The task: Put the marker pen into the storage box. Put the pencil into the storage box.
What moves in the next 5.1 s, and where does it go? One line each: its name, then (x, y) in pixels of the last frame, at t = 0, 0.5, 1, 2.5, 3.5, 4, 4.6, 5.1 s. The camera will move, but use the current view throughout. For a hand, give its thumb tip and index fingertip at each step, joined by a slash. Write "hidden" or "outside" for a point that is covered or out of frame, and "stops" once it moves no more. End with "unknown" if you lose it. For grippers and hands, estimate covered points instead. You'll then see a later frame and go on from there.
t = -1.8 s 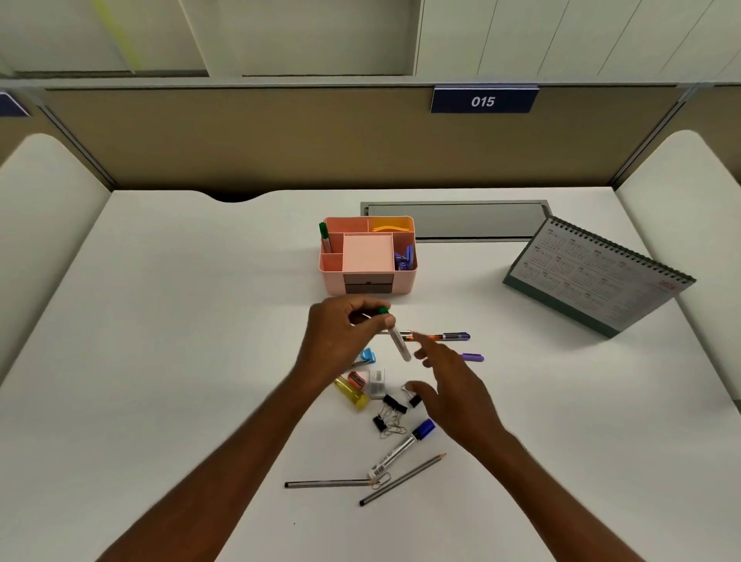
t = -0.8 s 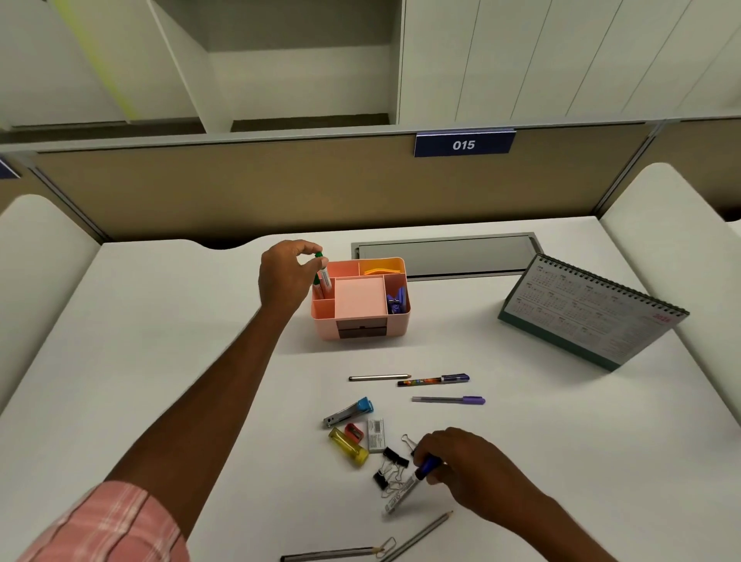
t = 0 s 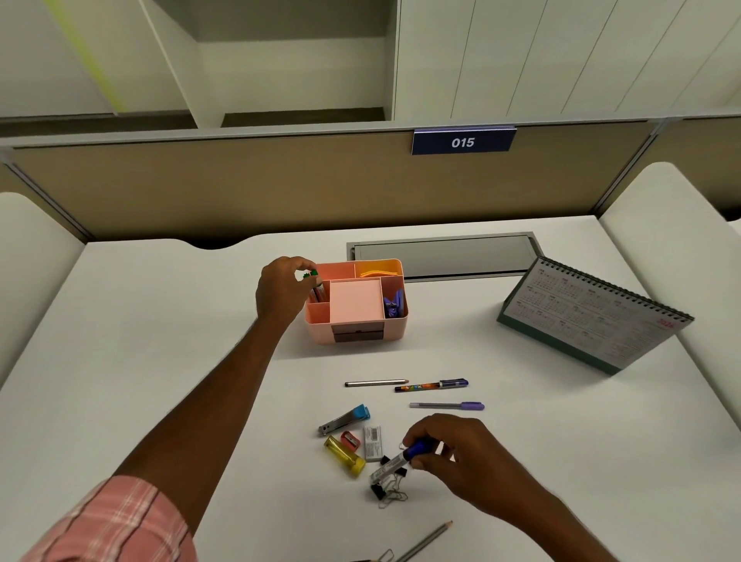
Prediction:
blue-capped white marker: (402, 460) (414, 421) (406, 428) (314, 290) stops
grey striped pencil: (421, 543) (421, 543) (421, 543) (412, 551) (400, 546) (415, 488) (320, 453) (304, 333)
left hand: (316, 276)/(309, 266) (343, 289)/(330, 271) (410, 405)/(409, 379) (313, 280)/(303, 274) (339, 330)/(322, 311) (427, 499)/(427, 476) (306, 402)/(307, 391) (277, 321)/(269, 313)
right hand: (414, 460)/(406, 443) (422, 423)/(419, 407) (397, 414)/(409, 380) (441, 523)/(429, 498) (451, 516)/(442, 516) (430, 474)/(430, 479) (369, 550)/(365, 537) outside/(380, 560)

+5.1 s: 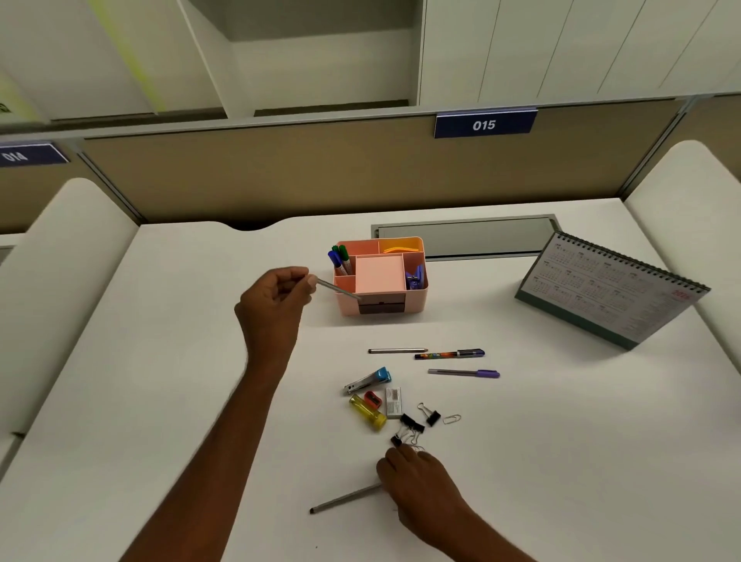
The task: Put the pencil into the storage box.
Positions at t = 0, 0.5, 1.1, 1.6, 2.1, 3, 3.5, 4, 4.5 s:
grey striped pencil: (335, 287) (336, 272) (342, 273) (337, 274) (335, 267) stops
grey striped pencil: (351, 497) (362, 480) (370, 462) (376, 450) (407, 415) (359, 311) (331, 271) (336, 276) (338, 279)
left hand: (311, 280)/(304, 273) (324, 251)/(317, 249) (326, 258)/(322, 258) (323, 260)/(309, 258) (424, 363)/(420, 345) (341, 289)/(337, 282) (305, 251)/(301, 251) (321, 262)/(316, 266) (328, 269)/(322, 271)
right hand: (418, 518)/(399, 497) (388, 470)/(381, 463) (391, 454)/(385, 447) (400, 447)/(393, 439) (436, 402)/(431, 396) (416, 356)/(416, 343) (424, 358)/(419, 350) (421, 358)/(415, 347) (421, 352)/(416, 347)

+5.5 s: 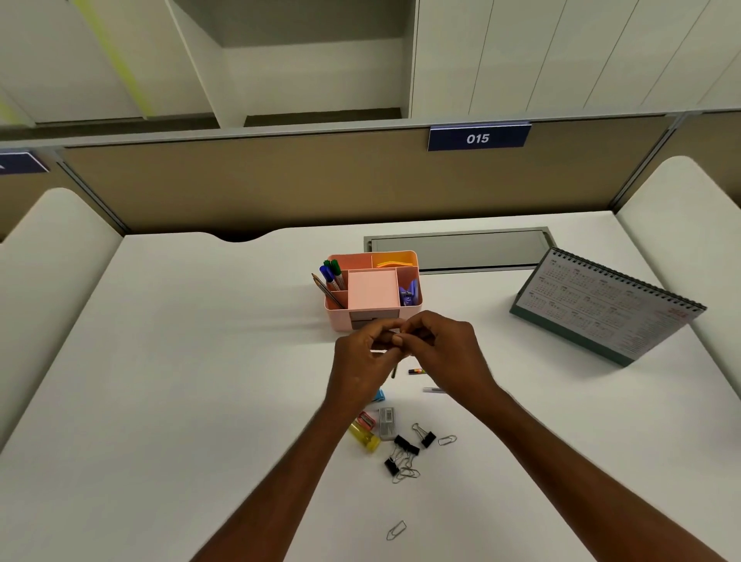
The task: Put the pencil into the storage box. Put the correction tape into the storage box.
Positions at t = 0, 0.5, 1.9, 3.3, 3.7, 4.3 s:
grey striped pencil: (395, 359) (355, 312) (335, 300) (330, 297) stops
blue and silver stapler-like tool: (377, 396) (377, 396) (377, 396) (385, 377) (380, 327) (372, 251)
left hand: (408, 344)/(399, 320) (339, 296)/(333, 288) (331, 293)/(318, 297) (379, 361)/(380, 347) (391, 337)/(381, 299) (358, 373)/(337, 343)
right hand: (400, 335)/(404, 330) (407, 348)/(408, 346) (419, 365)/(421, 367) (399, 376)/(392, 355) (392, 331)/(390, 318) (377, 253)/(374, 236)

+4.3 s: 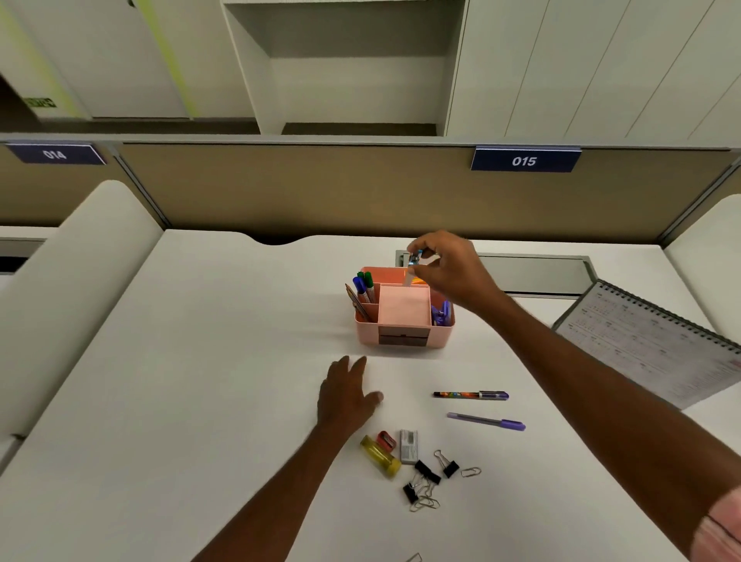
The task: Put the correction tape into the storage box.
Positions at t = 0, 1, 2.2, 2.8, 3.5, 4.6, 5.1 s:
blue and silver stapler-like tool: (412, 268) (399, 273) stops
eraser in white and blue sleeve: (409, 446) (409, 446) (409, 446) (409, 446) (410, 443) (414, 443) (418, 410)
left hand: (381, 390)/(362, 356) (374, 396)/(364, 355) (373, 396)/(364, 356) (400, 419)/(393, 396) (413, 453)/(411, 427) (422, 458)/(413, 425) (436, 412)/(432, 412)
right hand: (414, 270)/(413, 252) (398, 280)/(391, 264) (407, 274)/(388, 265) (420, 383)/(413, 371) (444, 447)/(436, 434) (445, 447)/(438, 430) (441, 433)/(432, 404)

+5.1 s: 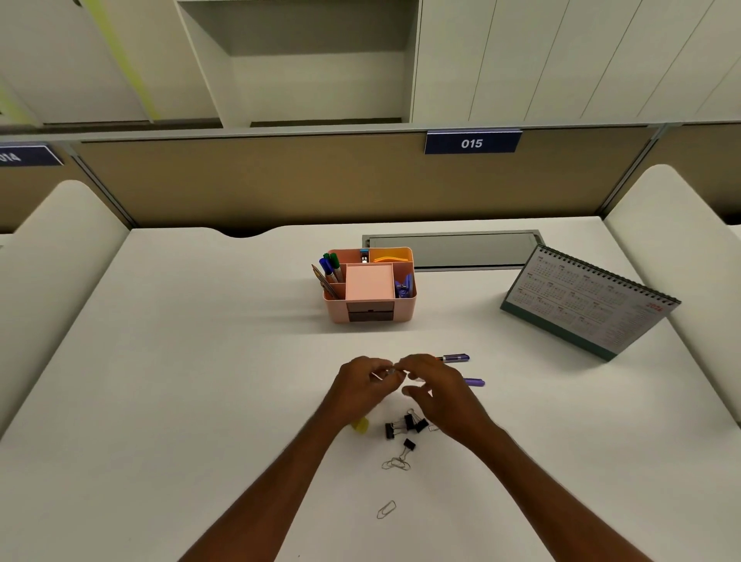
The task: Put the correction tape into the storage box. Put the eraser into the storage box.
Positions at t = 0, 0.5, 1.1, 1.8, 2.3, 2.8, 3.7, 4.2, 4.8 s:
eraser in white and blue sleeve: (386, 373) (385, 340) (369, 273) hidden hidden hidden hidden hidden hidden
purple pen: (470, 381) (470, 381) (470, 381) (470, 381) (470, 381) (470, 381) (470, 381) (470, 381) (443, 392)
left hand: (401, 372)/(398, 373) (379, 344)/(378, 331) (358, 350)/(357, 331) (380, 321)/(374, 293) (379, 327)/(373, 292) (379, 331)/(374, 295) (371, 346)/(375, 321) (345, 406)/(345, 383) (390, 396)/(391, 377)
right hand: (406, 390)/(397, 366) (390, 336)/(384, 317) (373, 278)/(373, 261) (353, 253)/(348, 248) (359, 254)/(353, 253) (364, 255)/(343, 256) (404, 302)/(390, 290) (447, 390)/(440, 374) (462, 395)/(458, 393)

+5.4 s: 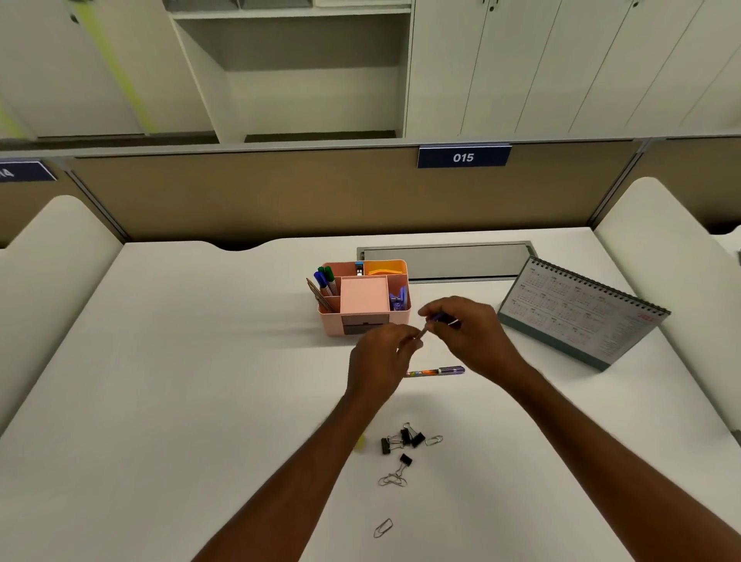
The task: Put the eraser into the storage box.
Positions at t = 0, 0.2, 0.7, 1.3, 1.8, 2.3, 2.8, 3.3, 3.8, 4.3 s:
purple pen: (432, 323) (419, 300) (396, 267) (389, 279) stops
multicolored pen with blue cap: (433, 372) (433, 372) (433, 372) (433, 372) (430, 371) (432, 371) (440, 346) (426, 266) (403, 270) (403, 278)
left hand: (420, 337)/(415, 327) (415, 319)/(407, 306) (392, 349)/(389, 335) (394, 360)/(390, 345) (397, 363)/(393, 347) (406, 370)/(403, 367) (410, 358)/(412, 358) (401, 336)/(393, 317) (393, 335)/(380, 307) (389, 333)/(377, 307)
right hand: (432, 324)/(425, 312) (425, 288)/(421, 272) (399, 251)/(395, 242) (388, 265)/(386, 264) (393, 263)/(391, 257) (432, 306)/(431, 301) (467, 333)/(464, 331) (445, 245)/(446, 237) (410, 248)/(404, 245) (407, 261)/(404, 263)

